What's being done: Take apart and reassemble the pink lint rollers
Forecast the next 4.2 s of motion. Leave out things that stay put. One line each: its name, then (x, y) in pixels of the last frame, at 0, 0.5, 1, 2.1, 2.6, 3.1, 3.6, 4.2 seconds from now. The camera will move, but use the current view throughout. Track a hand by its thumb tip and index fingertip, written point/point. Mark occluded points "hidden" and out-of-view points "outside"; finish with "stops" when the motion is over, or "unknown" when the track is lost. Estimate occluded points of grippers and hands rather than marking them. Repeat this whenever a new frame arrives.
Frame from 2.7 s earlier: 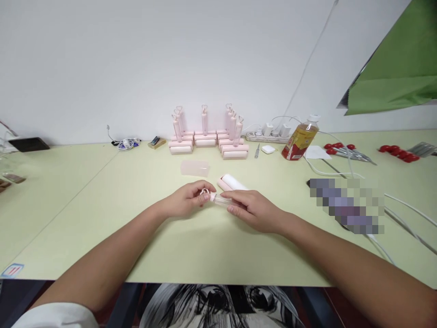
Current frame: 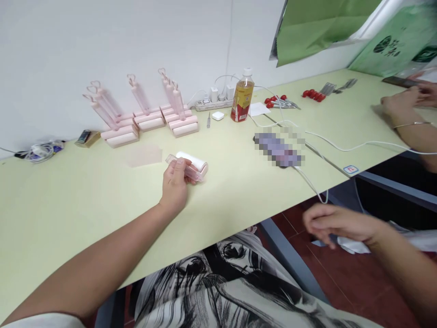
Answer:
clear pink lint roller handle: (185, 169) (187, 171) (188, 171) (184, 193) (147, 177) (164, 178) (172, 180) (172, 180)
small pink handle connector cap: hidden (257, 229) (304, 215) (183, 192) (160, 199) hidden hidden hidden
pink lint roller head with white roll: (192, 165) (192, 165) (192, 165) (192, 165) (191, 166) (199, 154) (195, 164) (197, 163)
left hand: (182, 158)/(190, 165) (184, 159)/(191, 167) (200, 172)/(196, 180) (193, 199)/(188, 194) (140, 159)/(144, 156) (173, 178)/(175, 170) (179, 183)/(182, 177) (180, 182)/(183, 177)

